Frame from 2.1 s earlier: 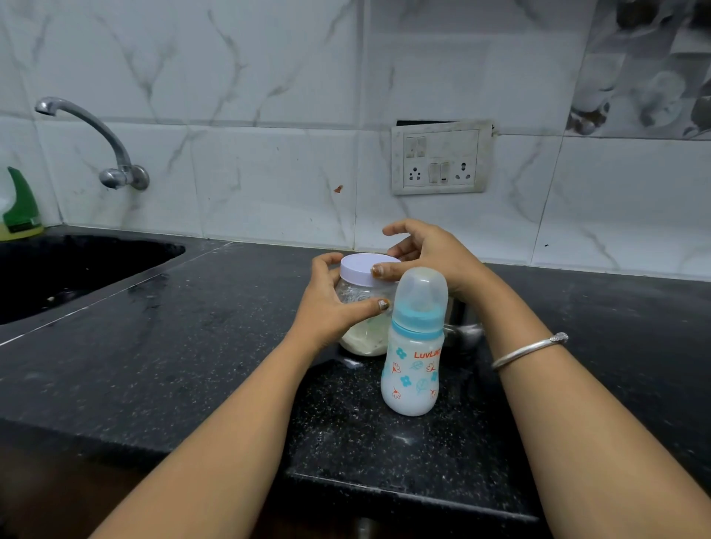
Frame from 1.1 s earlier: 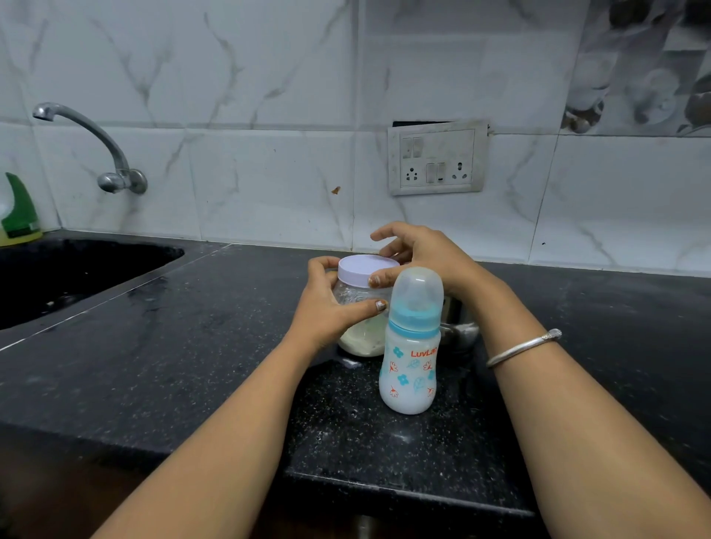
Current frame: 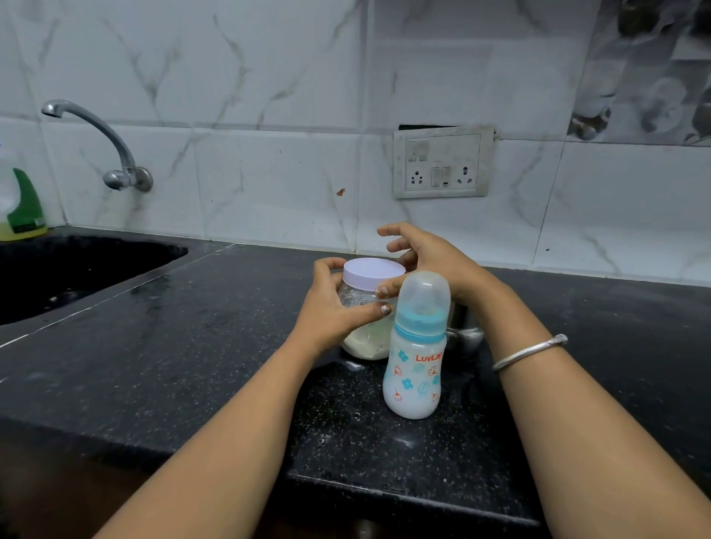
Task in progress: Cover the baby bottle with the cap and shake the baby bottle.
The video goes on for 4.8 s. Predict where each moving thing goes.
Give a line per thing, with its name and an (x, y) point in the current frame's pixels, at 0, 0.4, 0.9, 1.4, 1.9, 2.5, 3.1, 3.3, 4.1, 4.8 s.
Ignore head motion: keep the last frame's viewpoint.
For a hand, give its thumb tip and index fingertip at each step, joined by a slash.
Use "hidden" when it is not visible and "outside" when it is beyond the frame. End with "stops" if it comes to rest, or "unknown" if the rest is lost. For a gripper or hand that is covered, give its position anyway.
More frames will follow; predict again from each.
baby bottle with blue collar and clear cap: (418, 347) (418, 347) (418, 347) (418, 347) (418, 347) (418, 347) (429, 342) (426, 342) (458, 283) (456, 291)
left hand: (391, 311)/(350, 264) (393, 313)/(351, 265) (394, 312)/(351, 263) (390, 311)/(351, 263) (391, 312)/(351, 262) (428, 340)/(400, 296) (454, 373)/(435, 321) (454, 374)/(431, 316) (448, 359)/(401, 299) (438, 367)/(414, 327)
right hand: (375, 293)/(375, 230) (377, 298)/(373, 238) (382, 295)/(371, 237) (378, 296)/(370, 245) (370, 295)/(373, 254) (455, 257)/(444, 248) (408, 306)/(442, 283) (414, 321)/(421, 263) (468, 278)/(505, 232) (453, 282)/(514, 227)

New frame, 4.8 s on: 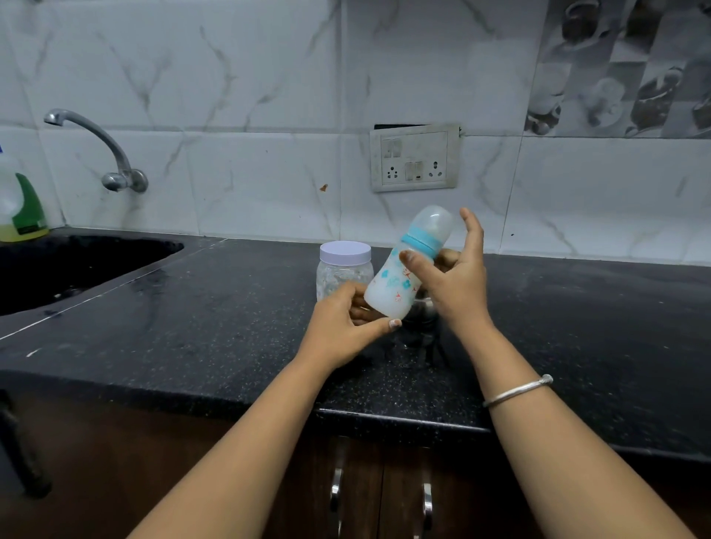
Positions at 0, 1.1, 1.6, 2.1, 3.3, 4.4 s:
baby bottle with blue collar and clear cap: (409, 263) (395, 273) (396, 267) (400, 257) (411, 254) (417, 253)
left hand: (395, 325)/(375, 294) (402, 322)/(376, 272) (404, 320)/(373, 267) (395, 312)/(368, 273) (389, 303)/(371, 279) (383, 298)/(366, 275)
right hand: (402, 255)/(451, 210) (383, 285)/(415, 235) (410, 246)/(428, 236) (396, 264)/(438, 205) (413, 246)/(460, 211) (430, 234)/(468, 239)

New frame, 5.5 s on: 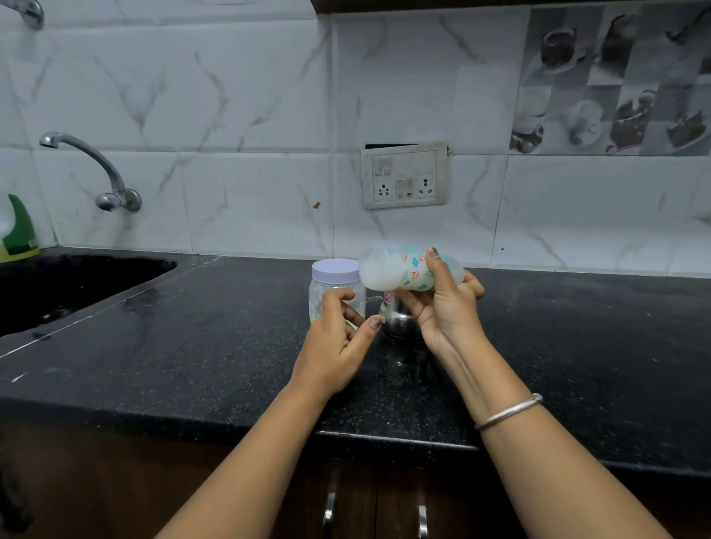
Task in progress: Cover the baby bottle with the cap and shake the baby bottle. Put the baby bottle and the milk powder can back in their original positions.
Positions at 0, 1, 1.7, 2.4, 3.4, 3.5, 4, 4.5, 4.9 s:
baby bottle with blue collar and clear cap: (409, 270) (379, 302) (379, 314) (411, 314) (490, 292) (489, 291) stops
small steel pot with lid and handle: (401, 312) (401, 312) (401, 312) (401, 312) (401, 312) (401, 312) (401, 312) (415, 297) (413, 299)
left hand: (376, 318)/(356, 293) (395, 340)/(369, 293) (397, 355)/(367, 308) (404, 346)/(372, 305) (501, 338)/(483, 299) (500, 339)/(482, 299) (447, 308)/(438, 291) (419, 317)/(391, 277) (403, 309)/(388, 279)
right hand: (426, 253)/(452, 269) (361, 303)/(394, 254) (359, 324)/(372, 289) (396, 324)/(409, 292) (473, 298)/(485, 274) (472, 298)/(485, 274) (472, 279)/(476, 258) (444, 288)/(432, 274) (446, 285)/(438, 260)

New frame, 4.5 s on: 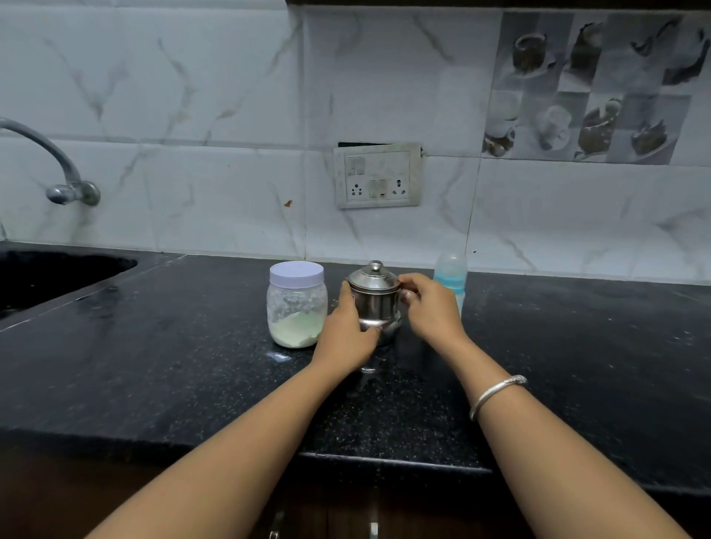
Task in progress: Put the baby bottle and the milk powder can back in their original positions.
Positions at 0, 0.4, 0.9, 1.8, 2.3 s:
milk powder jar with lilac lid: (297, 306) (297, 306) (298, 303) (303, 300) (297, 291)
left hand: (381, 323)/(354, 281) (363, 315)/(349, 284) (300, 312)/(271, 279) (313, 318)/(278, 266) (334, 316)/(319, 258)
right hand: (407, 293)/(396, 278) (409, 290)/(402, 265) (297, 305)/(316, 260) (313, 314)/(326, 267) (408, 284)/(420, 253)

